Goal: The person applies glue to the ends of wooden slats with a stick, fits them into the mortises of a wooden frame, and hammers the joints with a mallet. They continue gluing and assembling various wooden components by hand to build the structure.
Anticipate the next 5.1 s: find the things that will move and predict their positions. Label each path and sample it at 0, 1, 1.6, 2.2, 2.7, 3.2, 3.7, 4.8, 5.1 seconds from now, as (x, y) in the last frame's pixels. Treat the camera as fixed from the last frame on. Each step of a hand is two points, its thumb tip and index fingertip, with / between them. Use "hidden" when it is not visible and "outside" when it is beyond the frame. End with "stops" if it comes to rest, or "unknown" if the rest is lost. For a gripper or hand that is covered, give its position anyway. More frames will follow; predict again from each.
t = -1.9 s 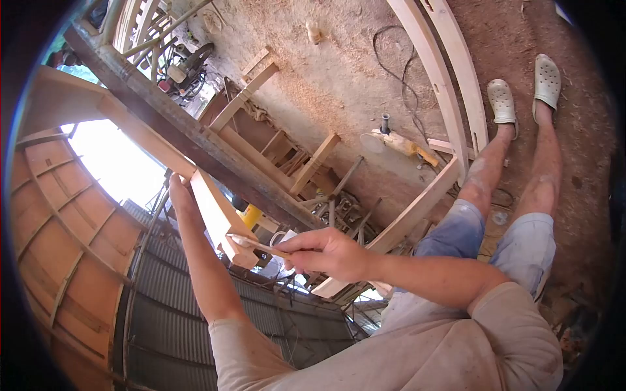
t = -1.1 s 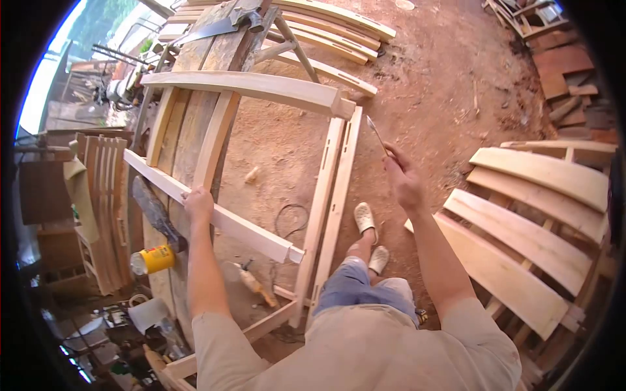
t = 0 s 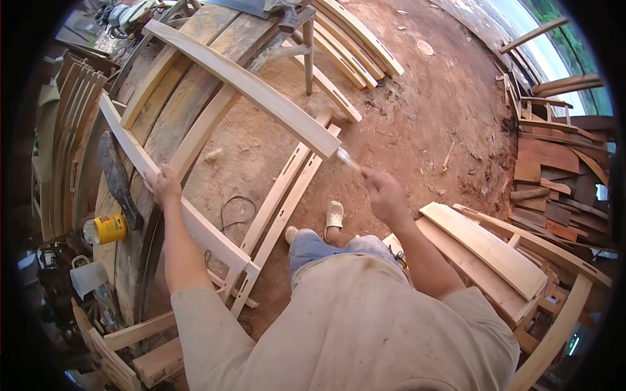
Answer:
flat wooden glue stick: (360, 169) (374, 169) (362, 170) (365, 166) (363, 170) (352, 182) (368, 170) (297, 187) (315, 195)
right hand: (369, 181)/(366, 171) (377, 165)/(368, 164) (374, 182)/(371, 170) (374, 177)/(370, 167) (373, 178)/(369, 168) (366, 185)/(361, 174) (375, 175)/(367, 170) (305, 178)/(314, 168) (308, 202)/(311, 188)

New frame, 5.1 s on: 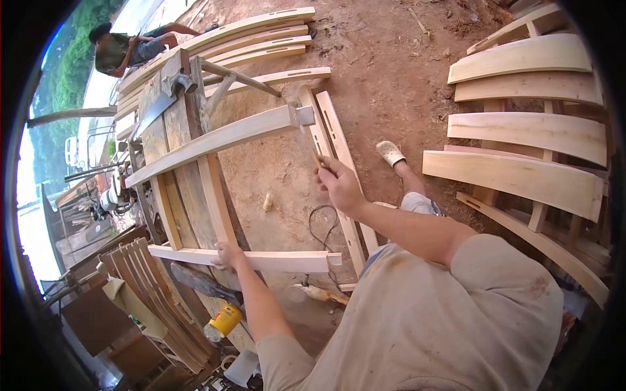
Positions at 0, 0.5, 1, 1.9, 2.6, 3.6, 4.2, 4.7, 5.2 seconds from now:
flat wooden glue stick: (319, 159) (310, 165) (307, 161) (314, 160) (310, 153) (310, 165) (272, 302) (226, 331) (217, 333)
left hand: (221, 240)/(221, 245) (219, 241)/(221, 247) (217, 241)/(221, 246) (221, 241)/(216, 245) (222, 241)/(216, 245) (249, 272)/(250, 268) (225, 324)/(224, 332) (229, 316)/(229, 322) (235, 314)/(233, 321)
right hand: (318, 170)/(312, 158) (308, 163)/(301, 150) (307, 154)/(301, 143) (313, 140)/(304, 144) (311, 149)/(306, 139) (301, 178)/(297, 167) (276, 301)/(274, 294) (229, 329)/(226, 323) (215, 330)/(214, 325)

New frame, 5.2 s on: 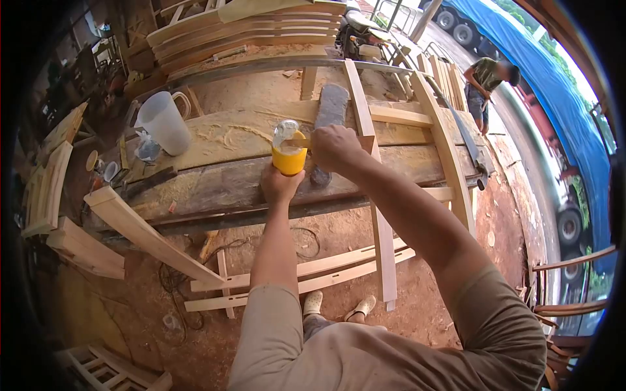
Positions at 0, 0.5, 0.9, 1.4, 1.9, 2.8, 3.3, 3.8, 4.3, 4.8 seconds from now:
wooden frame with two curved rails and crossbars: (425, 191) (425, 191) (425, 191) (418, 191) (474, 183) (496, 155) (491, 176) stops
flat wooden glue stick: (305, 143) (316, 152) (486, 267) (491, 346) (479, 361) (519, 297) (515, 276) stops
left hand: (303, 168)/(286, 157) (303, 167)/(287, 159) (299, 184)/(288, 179) (387, 208)/(387, 213) (508, 177)/(495, 172) (548, 179)/(541, 172) (554, 208)/(544, 202) stops
right hand: (321, 146)/(322, 146) (333, 163)/(332, 158) (457, 274)/(458, 269) (468, 349)/(466, 349) (464, 354)/(465, 355) (498, 305)/(498, 297) (494, 275)/(487, 273) stops

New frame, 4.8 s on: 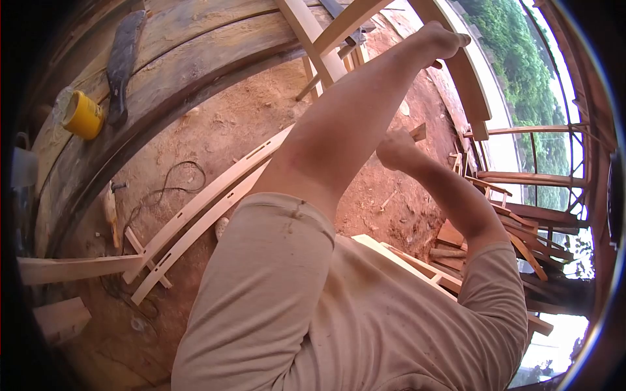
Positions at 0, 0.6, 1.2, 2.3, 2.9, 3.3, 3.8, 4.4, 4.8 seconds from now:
wooden frame with two curved rails and crossbars: (347, 22) (351, 20) (356, 18) (356, 18) (356, 18) (363, 33) (258, 64) (202, 241) (142, 259)
flat wooden glue stick: (413, 136) (405, 141) (345, 145) (96, 68) (87, 78) (79, 88) stops
left hand: (469, 38)/(450, 39) (470, 39)/(449, 37) (323, 65)/(319, 76) (92, 76)/(92, 77) (403, 12)/(378, 13) (449, 28)/(419, 13) (319, 106)/(264, 63) (210, 387)/(179, 370) (98, 318)/(80, 305)
right hand: (384, 145)/(387, 145) (374, 145)/(378, 142) (343, 138)/(336, 136) (360, 196)/(356, 197) (408, 144)/(400, 141) (346, 100)/(332, 104) (283, 155)/(262, 175) (230, 145)/(220, 145) (214, 165)/(209, 163)

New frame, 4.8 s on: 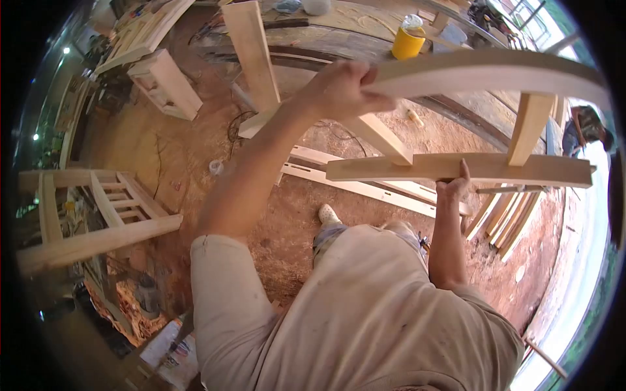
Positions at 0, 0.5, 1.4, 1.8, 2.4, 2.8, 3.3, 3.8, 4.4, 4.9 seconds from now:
wooden frame with two curved rails and crossbars: (386, 137) (412, 79) (350, 97) (354, 102) (350, 101) (336, 97) (322, 92) (330, 87) (324, 84) (326, 77)
left hand: (382, 103)/(369, 84) (343, 49)/(333, 31) (297, 75)/(292, 71) (304, 76)/(298, 72) (304, 76)/(300, 70) (289, 77)/(287, 70) (274, 57)/(265, 46) (268, 51)/(269, 47) (267, 41)/(269, 38) (286, 46)/(279, 48)
right hand: (463, 158)/(459, 155) (440, 126)/(447, 125) (385, 119)/(397, 119) (387, 126)/(397, 126) (385, 124)/(395, 125) (368, 121)/(380, 121) (363, 115)/(375, 114) (371, 110)/(383, 115) (367, 106)/(382, 115) (429, 113)/(424, 122)

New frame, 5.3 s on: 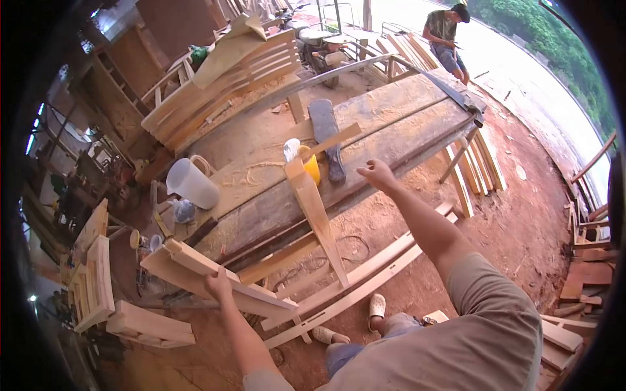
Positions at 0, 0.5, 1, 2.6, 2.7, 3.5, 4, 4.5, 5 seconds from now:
wooden frame with two curved rails and crossbars: (279, 257) (279, 259) (278, 264) (258, 284) (258, 282) (261, 277) (250, 286) (243, 292) (243, 295)
dark wooden club mallet: (327, 135) (333, 138) (394, 232) (358, 343) (356, 348) (315, 332) (187, 312) (178, 269) (203, 308)
left hand: (221, 264)/(217, 271) (220, 267)/(215, 272) (222, 262)/(220, 268) (219, 269)/(215, 263) (210, 265)/(210, 258) (218, 269)/(214, 266) (203, 265)/(190, 261) (182, 260)/(165, 249) (179, 262)/(161, 251)
right hand: (359, 165)/(367, 163) (337, 165)/(343, 158) (399, 269)/(401, 262) (378, 358)/(382, 359) (378, 368)/(381, 364) (344, 364)/(351, 352) (203, 339)/(204, 321) (179, 294)/(184, 269) (164, 312)/(169, 277)

